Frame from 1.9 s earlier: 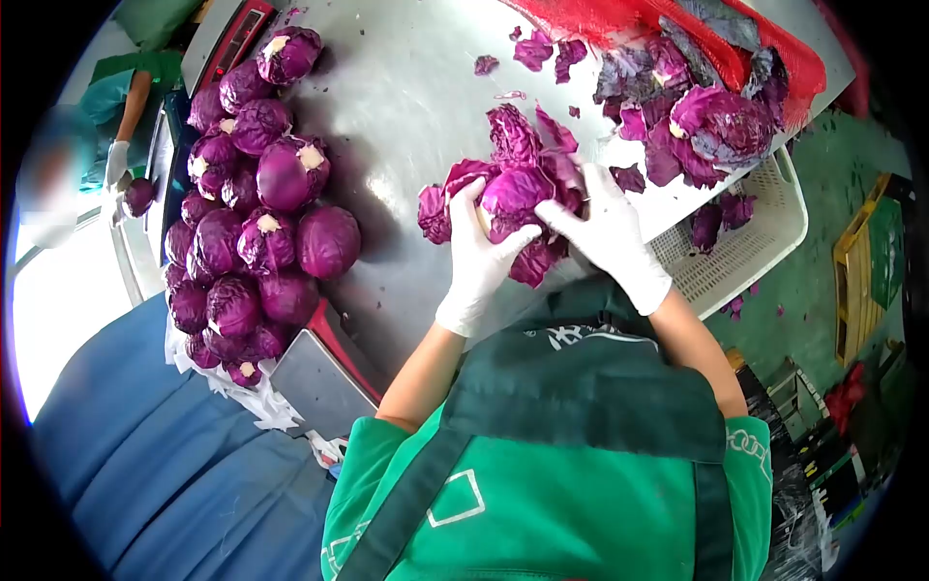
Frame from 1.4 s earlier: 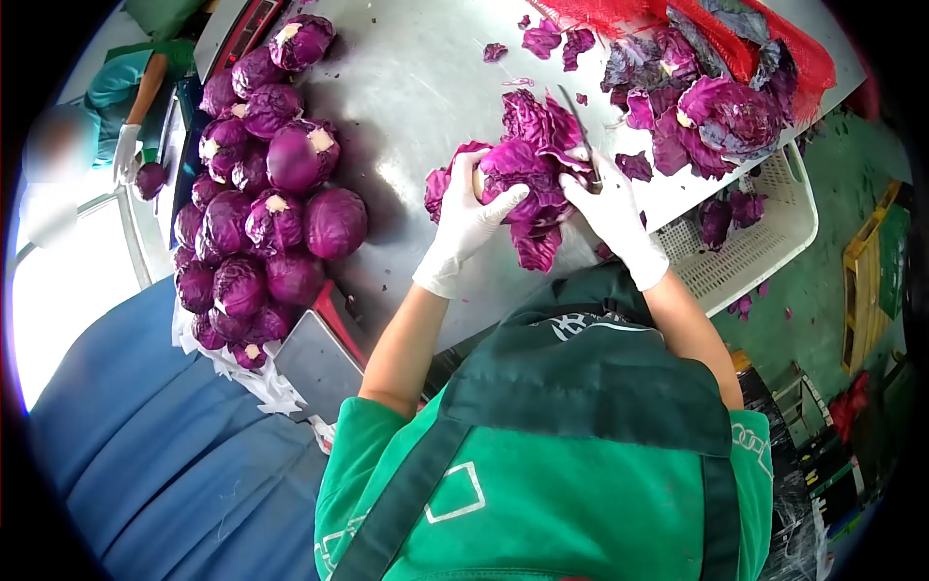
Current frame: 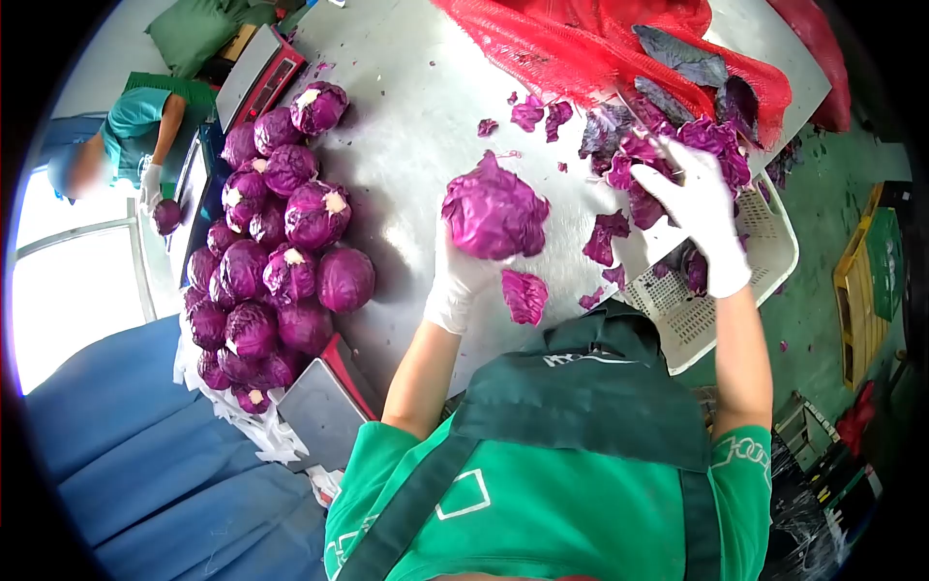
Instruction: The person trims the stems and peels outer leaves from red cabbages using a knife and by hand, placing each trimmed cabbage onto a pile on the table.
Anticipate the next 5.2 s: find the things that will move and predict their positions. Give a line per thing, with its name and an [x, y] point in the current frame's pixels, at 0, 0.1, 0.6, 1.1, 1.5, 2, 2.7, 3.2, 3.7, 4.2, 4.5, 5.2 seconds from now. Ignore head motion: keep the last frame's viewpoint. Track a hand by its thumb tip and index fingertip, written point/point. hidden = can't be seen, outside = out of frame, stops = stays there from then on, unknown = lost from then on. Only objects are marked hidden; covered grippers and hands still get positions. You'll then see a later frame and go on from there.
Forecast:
purple cabbage head: [495, 214] [508, 212] [496, 199] [504, 205] [527, 216] [497, 230] [452, 246] [197, 237] hidden hidden hidden hidden
curved knife with wooden handle: [653, 142] [586, 195] [628, 146] [553, 172] [580, 201] [555, 180] [519, 132] [538, 174] [487, 168] [736, 213] [795, 250] [598, 62]
bunch of loose purple leaves: [679, 163] [680, 164] [680, 164] [680, 164] [680, 164] [680, 164] [680, 164] [680, 164] [680, 164] [745, 194] [713, 201] [713, 261]
left hand: [483, 219]/[489, 187] [467, 200]/[506, 180] [458, 185]/[475, 171] [478, 197]/[485, 178] [546, 274]/[492, 168] [466, 250]/[477, 205] [491, 283]/[416, 220] [214, 228]/[177, 232] [219, 202]/[191, 195] [575, 279]/[538, 205] [682, 211]/[697, 186] outside
right hand: [625, 173]/[634, 148] [558, 208]/[553, 181] [595, 200]/[595, 195] [538, 206]/[542, 184] [584, 171]/[560, 194] [537, 222]/[521, 183] [490, 172]/[491, 159] [513, 188]/[516, 182] [468, 183]/[472, 140] [720, 200]/[736, 184] [787, 226]/[794, 217] [569, 63]/[562, 62]

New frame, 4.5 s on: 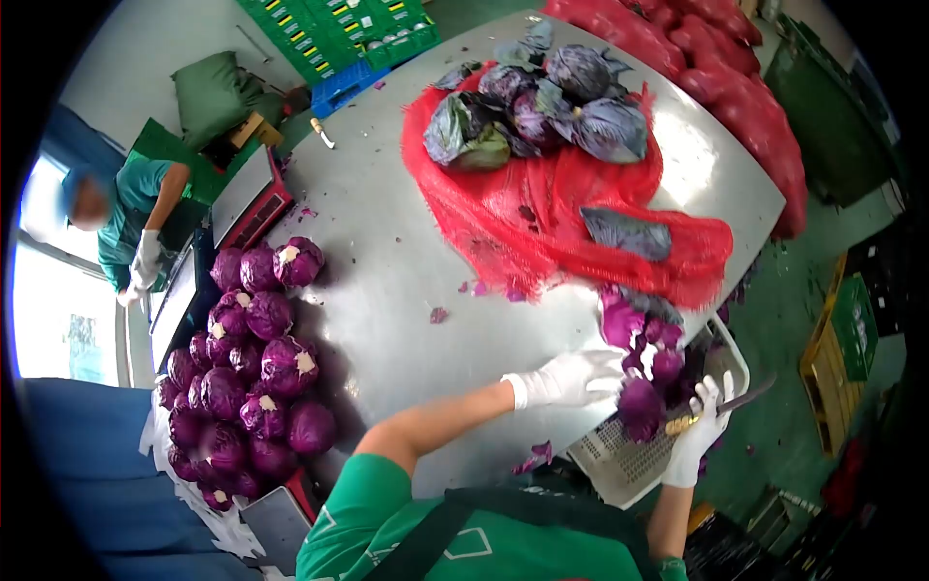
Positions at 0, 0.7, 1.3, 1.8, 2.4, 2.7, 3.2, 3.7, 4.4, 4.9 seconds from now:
red cabbage with dark outer leaves: [467, 132] [446, 145] [399, 184] [449, 290] [539, 392] [532, 407] [482, 403] [484, 400] [483, 385] [525, 404]
curved knife with wooden handle: [721, 407] [538, 260] [515, 228] hidden hidden hidden [618, 340] [532, 416] [555, 394] [572, 378]
red mesh sack: [559, 206] [559, 206] [553, 186] [598, 247] [593, 289] stops
bunch of loose purple leaves: [650, 363] [655, 408] [655, 408] [655, 408] [655, 408] [655, 408] hidden hidden hidden hidden
blue-gray cabbage leaf: hidden hidden hidden hidden hidden [564, 388] [589, 369] stops
left hand: [603, 397]/[621, 372] [461, 141]/[453, 123] [372, 188]/[374, 181] [403, 283]/[428, 261] [527, 422]/[543, 351] [550, 437]/[537, 378] [498, 432]/[465, 380] [493, 429]/[470, 370] [493, 408]/[467, 356] [525, 449]/[520, 368]
right hand: [714, 387]/[725, 373] [511, 264]/[507, 257] [510, 252]/[522, 219] [652, 327]/[652, 311] [561, 382]/[581, 349] [576, 391]/[575, 374] [600, 372]/[617, 337] [532, 427]/[539, 420] [542, 389]/[541, 373] [573, 401]/[572, 354]

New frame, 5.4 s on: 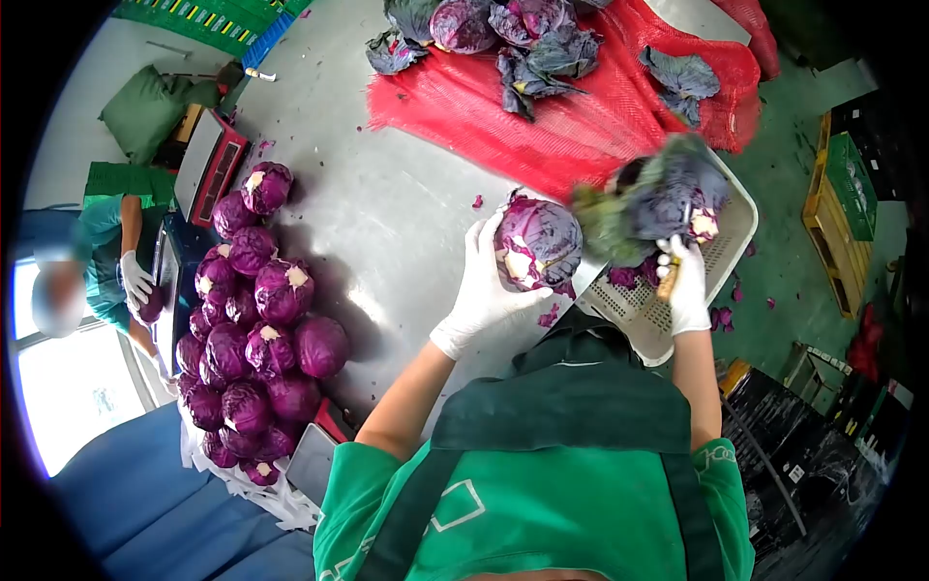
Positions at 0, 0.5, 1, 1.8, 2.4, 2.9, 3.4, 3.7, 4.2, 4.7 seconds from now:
red cabbage with dark outer leaves: [537, 244] [534, 236] [508, 247] [509, 248] [504, 238] [509, 232] [509, 222] [520, 229] [507, 227] [508, 229]
curved knife with wooden handle: [679, 240] [575, 234] [543, 248] [509, 222] [512, 188] [519, 191] [526, 195] [537, 154] [512, 208] hidden
left hand: [543, 294]/[495, 213] [549, 273]/[499, 201] [538, 276]/[470, 221] [534, 284]/[475, 219] [512, 278]/[466, 196] [525, 266]/[471, 205] [522, 256]/[468, 184] [531, 268]/[490, 192] [536, 255]/[474, 192] [532, 256]/[467, 205]
right hand: [672, 233]/[673, 230] [573, 239]/[573, 218] [539, 262]/[543, 219] [535, 236]/[518, 204] [519, 217]/[521, 190] [553, 188]/[544, 158] [531, 203]/[513, 183] [546, 157]/[539, 154] [536, 227]/[527, 186] [569, 160]/[560, 158]

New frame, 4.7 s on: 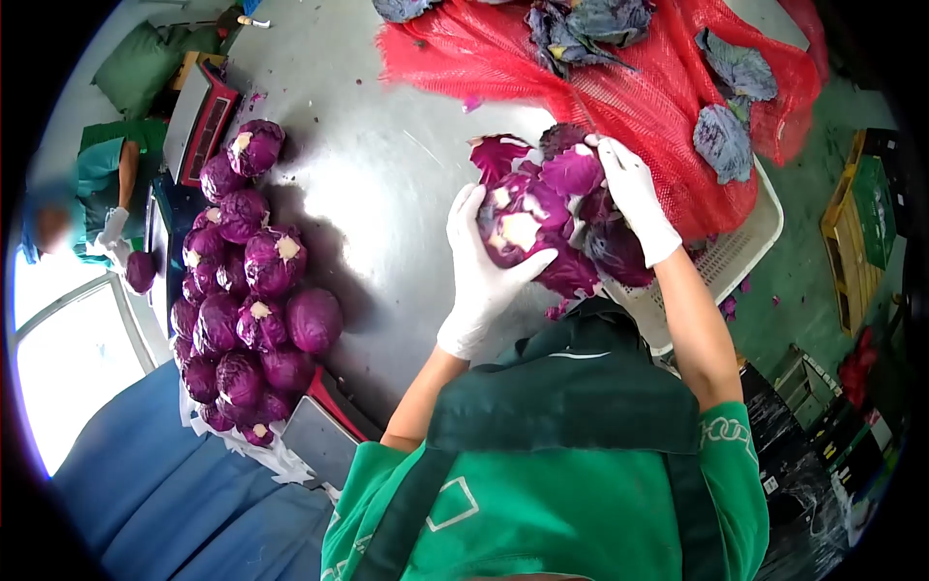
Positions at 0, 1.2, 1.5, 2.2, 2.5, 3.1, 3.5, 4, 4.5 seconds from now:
red cabbage with dark outer leaves: [523, 222] [523, 202] [525, 204] [508, 199] [522, 200] [520, 197] [520, 217] [522, 216] [509, 209]
curved knife with wooden handle: hidden [537, 151] [530, 159] [512, 181] [540, 146] [518, 167] [608, 172] [516, 169] [520, 183]
left hand: [547, 254]/[477, 190] [547, 244]/[497, 167] [548, 249]/[507, 170] [540, 226]/[475, 163] [550, 236]/[474, 173] [551, 231]/[477, 166] [538, 254]/[480, 181] [527, 252]/[490, 164] [533, 251]/[459, 178]
right hand: [601, 143]/[590, 137] [545, 189]/[552, 154] [573, 167]/[574, 156] [544, 202]/[536, 156] [562, 167]/[557, 144] [550, 195]/[541, 156] [587, 130]/[586, 129] [525, 210]/[529, 161] [533, 209]/[542, 161]

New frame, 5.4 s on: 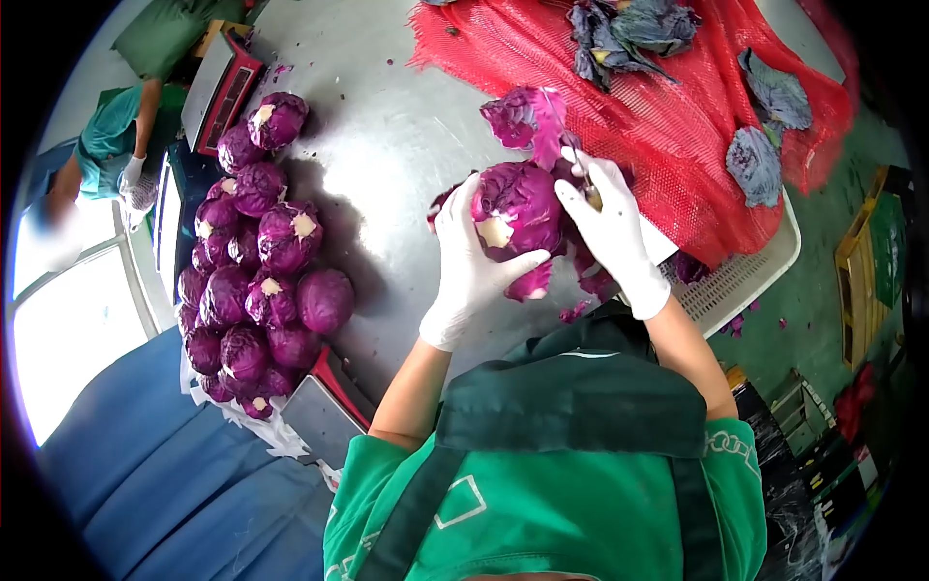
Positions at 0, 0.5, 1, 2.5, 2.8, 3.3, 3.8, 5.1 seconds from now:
red cabbage with dark outer leaves: [515, 212] [543, 198] [546, 184] [553, 208] [555, 204] [559, 203] [554, 213] [537, 222]
curved knife with wooden handle: [579, 167] [570, 173] [549, 158] [610, 228] [610, 224] [593, 188] [572, 151] [568, 161]
left hand: [539, 251]/[472, 178] [568, 241]/[504, 149] [570, 225]/[504, 136] [577, 231]/[533, 159] [581, 229]/[537, 154] [585, 224]/[534, 151] [572, 242]/[540, 164] [549, 257]/[516, 173]
right hand: [557, 185]/[569, 151] [591, 208]/[595, 160] [573, 189]/[572, 142] [634, 259]/[641, 251] [629, 251]/[642, 244] [659, 194]/[666, 189] [569, 188]/[560, 161] [549, 201]/[577, 156]

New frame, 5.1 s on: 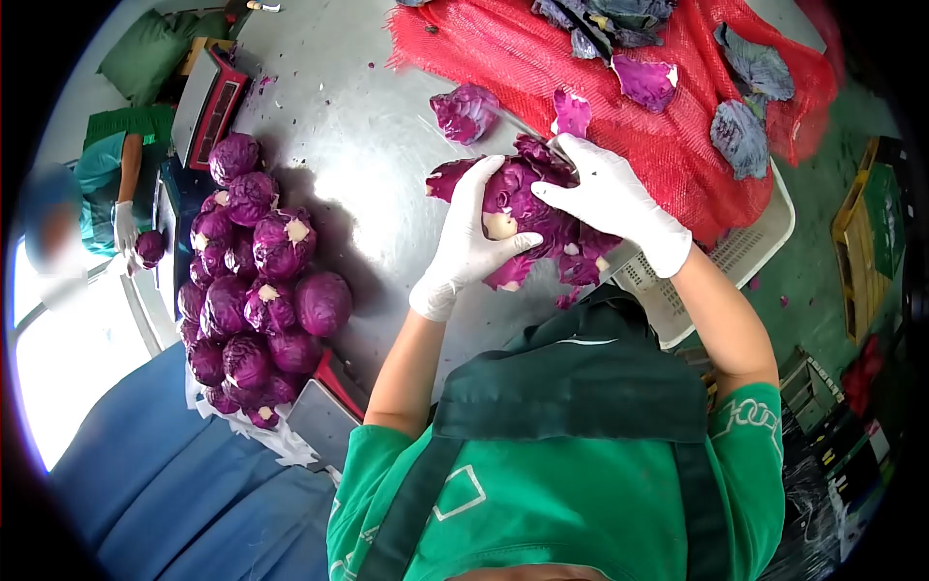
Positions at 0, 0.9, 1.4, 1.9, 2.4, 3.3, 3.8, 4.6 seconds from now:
red cabbage with dark outer leaves: [523, 208] [518, 214] [503, 214] [500, 218] [467, 229] [468, 244] [478, 222] [518, 216]
curved knife with wooden handle: [549, 145] [537, 140] [526, 136] [532, 144] [515, 160] [484, 188] [520, 209] hidden
left hand: [537, 242]/[499, 161] [502, 193]/[490, 172] [449, 179]/[464, 172] [390, 180]/[328, 177] [479, 237]/[448, 198] [482, 257]/[438, 214] [448, 212]/[446, 192] [513, 233]/[498, 177]
right hand: [532, 186]/[558, 141] [530, 167]/[550, 138] [518, 168]/[533, 138] [517, 178]/[532, 153] [524, 147]/[547, 111] [496, 205]/[510, 189] [509, 235]/[525, 200] [586, 147]/[599, 138]

